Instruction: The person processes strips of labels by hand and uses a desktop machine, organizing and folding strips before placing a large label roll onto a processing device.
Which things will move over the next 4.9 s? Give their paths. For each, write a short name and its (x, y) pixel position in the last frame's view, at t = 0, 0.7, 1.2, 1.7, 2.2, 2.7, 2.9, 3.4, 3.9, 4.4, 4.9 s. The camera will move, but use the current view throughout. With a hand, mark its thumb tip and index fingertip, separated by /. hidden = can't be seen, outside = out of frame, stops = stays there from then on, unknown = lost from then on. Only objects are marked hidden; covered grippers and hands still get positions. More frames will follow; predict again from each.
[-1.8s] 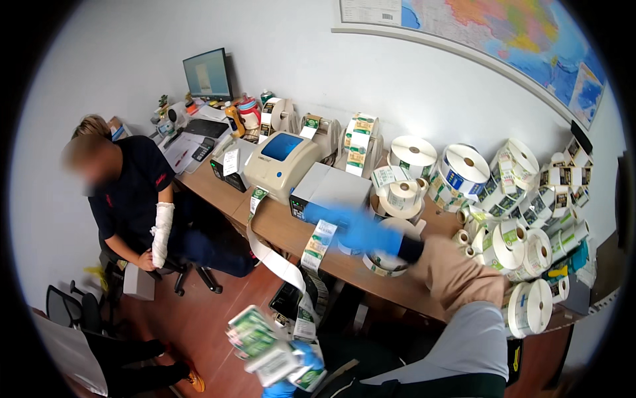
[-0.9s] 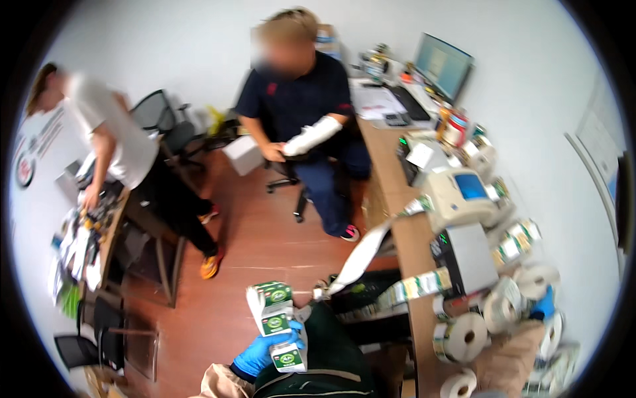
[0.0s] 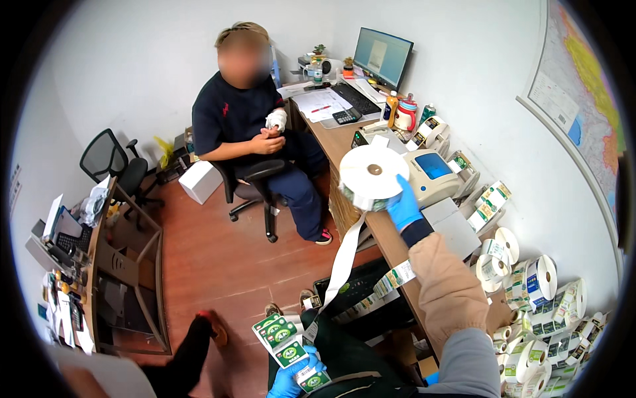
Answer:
long strip of green and white labels: (288, 350) (277, 340) (279, 341) (283, 350) (285, 342) (294, 333) (290, 336) (283, 311) (291, 300) stops
large white label roll: (374, 176) (357, 185) (358, 185) (335, 118) stops
left hand: (306, 360)/(311, 351) (295, 353)/(296, 354) (298, 352)/(299, 353) (299, 360)/(306, 354) (300, 355)/(298, 360) (307, 340)/(308, 347) (304, 343)/(306, 351) (295, 321)/(291, 330) (297, 305)/(294, 312) stops
right hand: (399, 176)/(393, 171) (368, 188)/(364, 191) (370, 191)/(364, 190) (408, 218)/(406, 216) (467, 182)/(464, 181) (378, 288)/(373, 290) (402, 239)/(396, 239) (455, 171)/(460, 169) (469, 164)/(466, 166) (469, 163)/(467, 169) (477, 165)/(480, 170)

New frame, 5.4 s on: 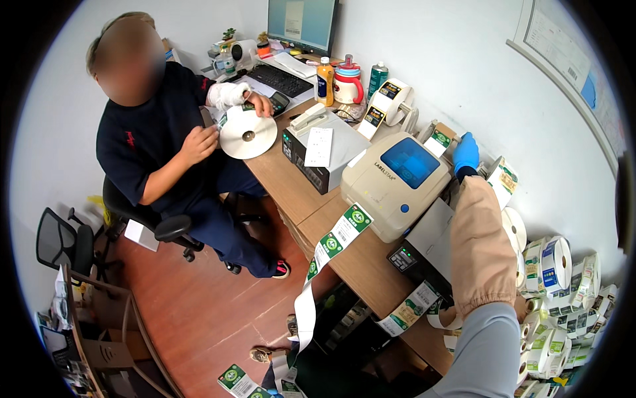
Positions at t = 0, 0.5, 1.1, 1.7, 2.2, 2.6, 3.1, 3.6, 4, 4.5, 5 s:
long strip of green and white labels: (268, 383) (268, 396) outside outside (252, 358) (376, 348) (398, 362) (408, 362) (349, 366) outside outside
beige plastic roll spindle: hidden (458, 147) (324, 198) (323, 210) stops
left hand: (280, 384)/(281, 393) (284, 390)/outside outside outside (291, 379)/(293, 367) (364, 380)/(376, 360) (336, 217)/(330, 217) (407, 208)/(399, 202) outside/(328, 371) outside outside
right hand: (461, 139)/(463, 139) (453, 148)/(458, 145) (335, 200)/(332, 190) (334, 251)/(348, 261) (317, 344)/(297, 327) (385, 334)/(381, 336) (395, 347)/(414, 342) (391, 348)/(414, 337) (342, 374)/(335, 365) (388, 238)/(411, 226) (385, 219)/(409, 214)

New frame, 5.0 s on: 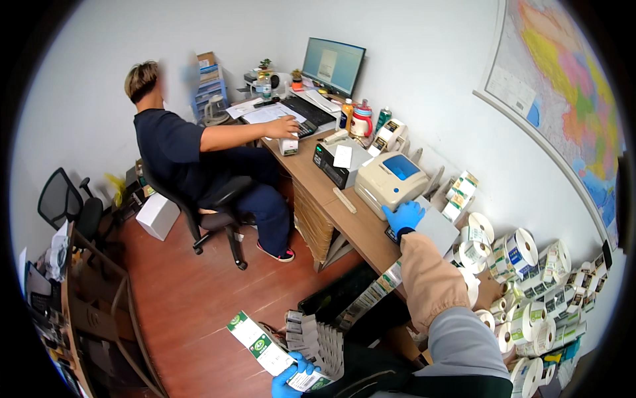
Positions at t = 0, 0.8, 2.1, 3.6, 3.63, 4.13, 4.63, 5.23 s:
long strip of green and white labels: (293, 353) (295, 354) (305, 357) (279, 352) (278, 354) (259, 343) outside outside
left hand: (292, 367)/(299, 357) (295, 370)/(300, 362) (304, 370)/(310, 363) (312, 374)/(315, 357) (309, 375)/(311, 357) outside outside outside
right hand: (385, 209)/(401, 209) (389, 200)/(390, 207) (401, 206)/(407, 184) (294, 358)/(280, 358) (293, 358)/(275, 355) (260, 252)/(235, 230) (282, 394)/(244, 369) outside

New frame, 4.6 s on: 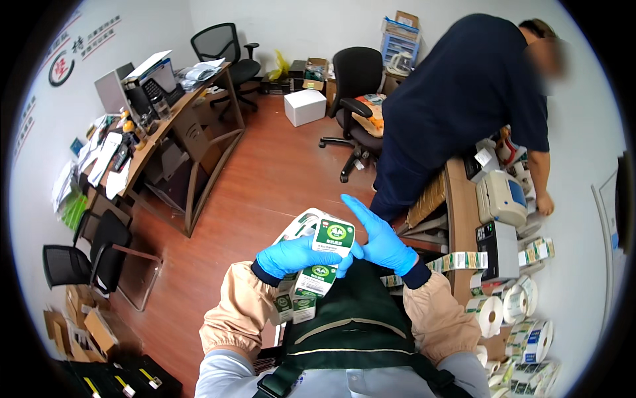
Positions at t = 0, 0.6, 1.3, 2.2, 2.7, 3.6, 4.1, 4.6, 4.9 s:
long strip of green and white labels: (320, 254) (347, 272) (361, 258) (363, 247) (355, 253) (350, 260) (338, 253) (332, 243) (349, 233)
left hand: (343, 261)/(356, 255) (352, 287)/(362, 282) (353, 295)/(361, 269) (296, 206)/(308, 216) (327, 232)/(353, 243) (354, 254)/(364, 252) (344, 256)/(361, 243) (332, 238)/(343, 225) (332, 231)/(350, 232)
right hand: (345, 247)/(344, 203) (352, 260)/(343, 242) (380, 246)/(359, 231) (363, 242)/(345, 237) (366, 217)/(350, 212) (355, 234)/(354, 222) (390, 227)/(392, 220) (351, 255)/(350, 248) (353, 235)/(361, 236)

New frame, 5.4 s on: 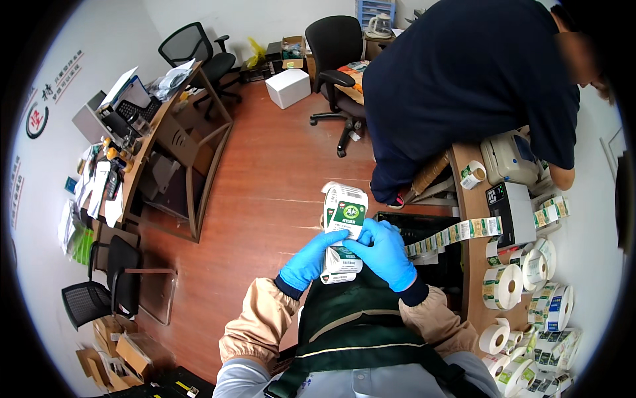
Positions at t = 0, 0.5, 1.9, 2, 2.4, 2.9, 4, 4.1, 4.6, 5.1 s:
long strip of green and white labels: (343, 229) (350, 248) (355, 235) (363, 239) (381, 253) (371, 295) hidden hidden (303, 329) (303, 329)
left hand: (345, 233)/(357, 229) (349, 258)/(365, 253) (354, 244)/(356, 226) (361, 248)/(359, 224) (383, 274)/(371, 233) (338, 327)/(335, 319) (339, 300)/(335, 295) (339, 296)/(335, 294) (278, 264)/(265, 245) (289, 263)/(275, 245)
right hand: (347, 246)/(363, 237) (379, 241)/(367, 206) (379, 245)/(380, 209) (370, 249)/(363, 228) (382, 262)/(380, 243) (387, 300)/(382, 282) (339, 316)/(343, 316) (352, 321)/(353, 319) (311, 265)/(305, 264) (324, 252)/(321, 252)

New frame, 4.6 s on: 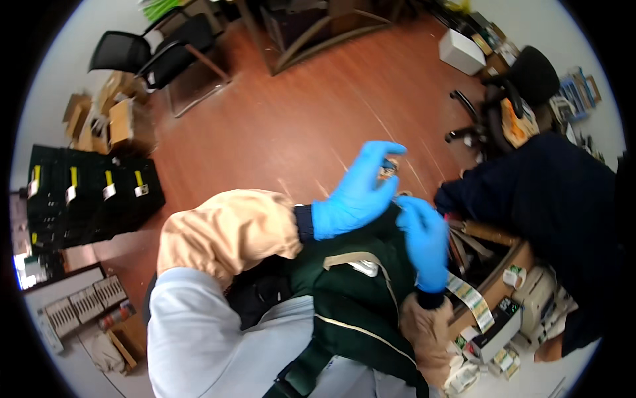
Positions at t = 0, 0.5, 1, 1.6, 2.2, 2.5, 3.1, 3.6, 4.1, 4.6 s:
left hand: (395, 183)/(403, 156) (400, 190)/(410, 165) (416, 196)/(423, 204) (416, 203)/(422, 208) (382, 196)/(390, 200) (382, 201)/(392, 205) (382, 180)/(393, 204) (372, 212)/(382, 213) (366, 215)/(375, 213) (371, 236)/(381, 229)
right hand: (408, 211)/(401, 203) (401, 201)/(396, 198) (394, 236)/(397, 233) (399, 234)/(399, 232) (384, 216)/(382, 219) (391, 225)/(390, 225) (386, 222)/(385, 221) (382, 222)/(381, 223) (383, 215)/(381, 217) (386, 216)/(382, 218)

